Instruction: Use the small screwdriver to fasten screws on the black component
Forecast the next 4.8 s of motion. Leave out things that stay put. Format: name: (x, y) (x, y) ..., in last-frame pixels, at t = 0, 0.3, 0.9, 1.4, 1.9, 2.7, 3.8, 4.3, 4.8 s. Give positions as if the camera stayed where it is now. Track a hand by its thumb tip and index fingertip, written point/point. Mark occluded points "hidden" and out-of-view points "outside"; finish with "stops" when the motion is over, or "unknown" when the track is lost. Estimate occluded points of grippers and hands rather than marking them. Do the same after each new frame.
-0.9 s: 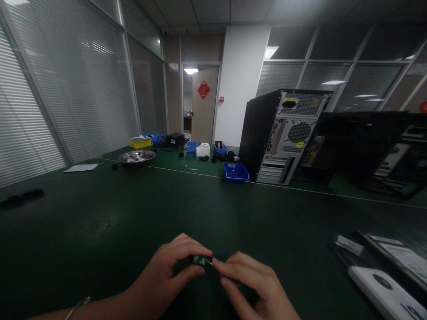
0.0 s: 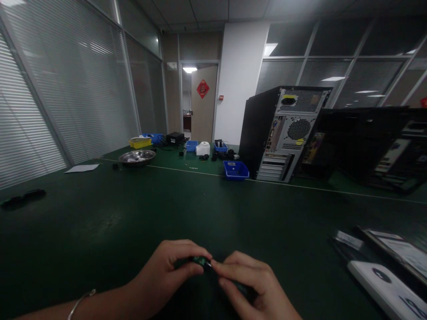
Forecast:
small green-handled screwdriver: (234, 282) (233, 283) (234, 274) (230, 275) (235, 268) (239, 277) (236, 276) (231, 276) (232, 280)
black plastic component: (202, 263) (203, 265) (207, 310) (206, 303) (207, 272) (213, 270) (204, 253) (202, 257) (200, 258)
small green circuit board: (201, 261) (201, 261) (210, 273) (217, 283) (219, 270) (218, 272) hidden (204, 257) (200, 257)
left hand: (205, 269)/(215, 262) (207, 267)/(215, 263) (204, 304)/(226, 308) outside/(216, 287) (204, 294)/(220, 261) (224, 300)/(224, 254) (207, 248)/(215, 241) (210, 266)/(218, 254) (206, 266)/(215, 255)
right hand: (221, 282)/(204, 273) (221, 281)/(204, 270) (225, 273)/(211, 261) (234, 297)/(219, 278) (226, 282)/(224, 271) (225, 286)/(225, 282) (228, 280)/(223, 270) (224, 282)/(208, 267) (226, 283)/(208, 268)

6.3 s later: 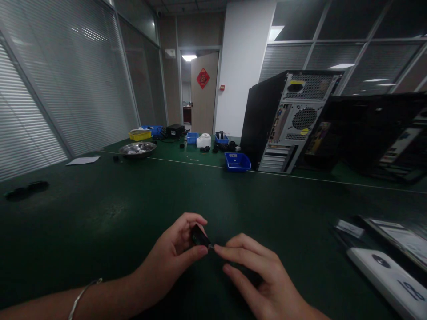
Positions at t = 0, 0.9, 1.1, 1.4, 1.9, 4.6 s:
small green-handled screwdriver: (236, 266) (235, 263) (235, 264) (236, 268) (235, 265) (251, 240)
black plastic component: (200, 237) (203, 242) (201, 245) (204, 251) (205, 247) (218, 291)
small green circuit board: (203, 245) (202, 241) (201, 245) (203, 249) (204, 244) (236, 247)
left hand: (210, 249)/(208, 231) (208, 249)/(217, 241) (208, 252)/(217, 242) (209, 257)/(218, 248) (210, 252)/(217, 244) outside/(226, 275)
right hand: (229, 268)/(209, 252) (228, 264)/(211, 248) (228, 267)/(210, 252) (227, 269)/(209, 257) (227, 266)/(210, 252) (233, 251)/(233, 247)

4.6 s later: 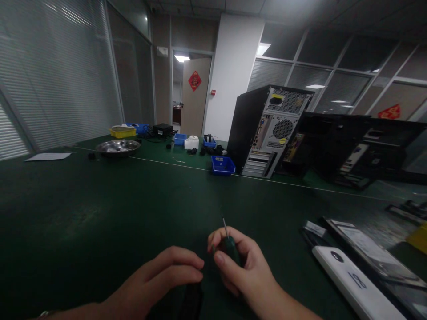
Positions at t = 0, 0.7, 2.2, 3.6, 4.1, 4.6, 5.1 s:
small green-handled screwdriver: (229, 244) (218, 281) (212, 269) (213, 265) (212, 265) (214, 269) (213, 269)
black plastic component: (193, 298) (192, 276) (181, 246) (181, 252) (181, 253) (183, 257) (182, 257)
small green circuit board: (214, 251) (198, 280) hidden (182, 251) (180, 252) (183, 256) (183, 255)
left hand: outside/(202, 280) (197, 318)/(202, 265) (186, 247)/(193, 253) (187, 259)/(198, 248) (188, 259)/(198, 251) (185, 264)/(198, 251) (188, 266)/(197, 257)
right hand: (210, 255)/(212, 251) (193, 297)/(198, 277) (204, 270)/(197, 271) (204, 267)/(191, 259) (203, 267)/(190, 261) stops

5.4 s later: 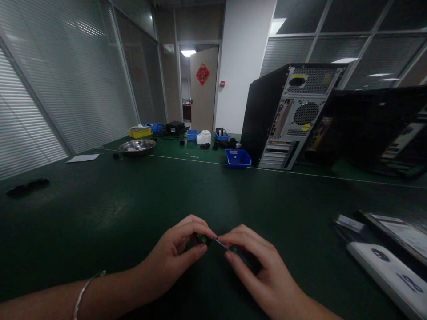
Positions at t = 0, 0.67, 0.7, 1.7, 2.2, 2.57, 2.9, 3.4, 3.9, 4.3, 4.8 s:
small green-handled screwdriver: (237, 252) (233, 260) (233, 259) (236, 255) (235, 255) (235, 255) (235, 254) (237, 253) (240, 250) (230, 290) (237, 270)
black plastic component: (201, 239) (205, 242) (204, 240) (204, 241) (204, 245) (205, 245) (207, 242) (208, 247) (205, 261) (208, 260) (207, 247)
small green circuit board: (202, 238) (201, 242) (200, 241) (204, 240) (204, 244) (204, 243) (205, 240) (211, 246) (214, 296) (213, 295) (218, 271)
left hand: (208, 248)/(217, 241) (211, 256)/(214, 234) (210, 254)/(215, 231) (206, 248)/(218, 238) (207, 250)/(220, 238) (209, 250)/(220, 241) (207, 242)/(220, 237) (216, 262)/(212, 244) (210, 252)/(220, 251) (205, 302)/(221, 258) (206, 266)/(219, 242)
right hand: (228, 255)/(215, 247) (225, 263)/(209, 251) (225, 262)/(210, 249) (226, 256)/(212, 248) (226, 257)/(211, 251) (226, 256)/(214, 249) (227, 254)/(215, 247) (228, 262)/(215, 247) (229, 256)/(219, 246) (215, 317)/(211, 292) (220, 288)/(215, 269)

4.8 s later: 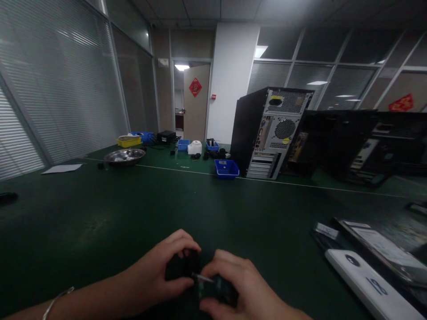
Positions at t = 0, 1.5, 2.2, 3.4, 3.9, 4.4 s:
small green-handled screwdriver: (221, 286) (225, 272) (222, 273) stops
black plastic component: (191, 264) (200, 268) (197, 257) (189, 255) (189, 261) (190, 260)
small green circuit board: (201, 289) (205, 270) (200, 264) (187, 256) stops
left hand: (189, 285)/(204, 258) (209, 294)/(210, 256) (207, 268)/(211, 247) (194, 267)/(206, 246) (195, 270)/(205, 258) (197, 271)/(205, 259)
right hand: (203, 309)/(199, 287) (209, 279)/(204, 266) (207, 278)/(200, 257) (211, 274)/(194, 263) stops

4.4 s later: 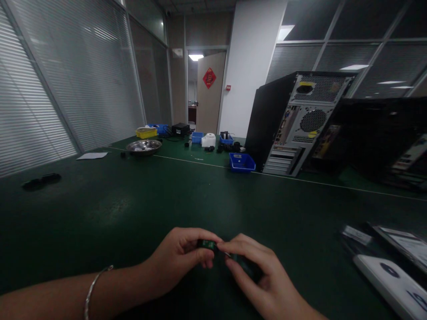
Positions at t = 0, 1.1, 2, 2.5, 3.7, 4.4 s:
small green-handled screwdriver: (239, 260) (236, 259) (237, 259) (237, 261) (240, 257) (235, 269)
black plastic component: (209, 246) (206, 237) (208, 242) (209, 249) (206, 271) (208, 283)
small green circuit board: (208, 244) hidden (206, 242) (209, 247) hidden (220, 279)
left hand: (216, 256)/(224, 247) (212, 237)/(211, 220) (210, 249)/(224, 236) (212, 255)/(224, 246) (216, 288)/(232, 285) outside/(220, 280)
right hand: (229, 261)/(215, 252) (230, 267)/(217, 247) (229, 261)/(216, 252) (229, 264)/(217, 257) (229, 257)/(217, 251) (231, 295)/(223, 276)

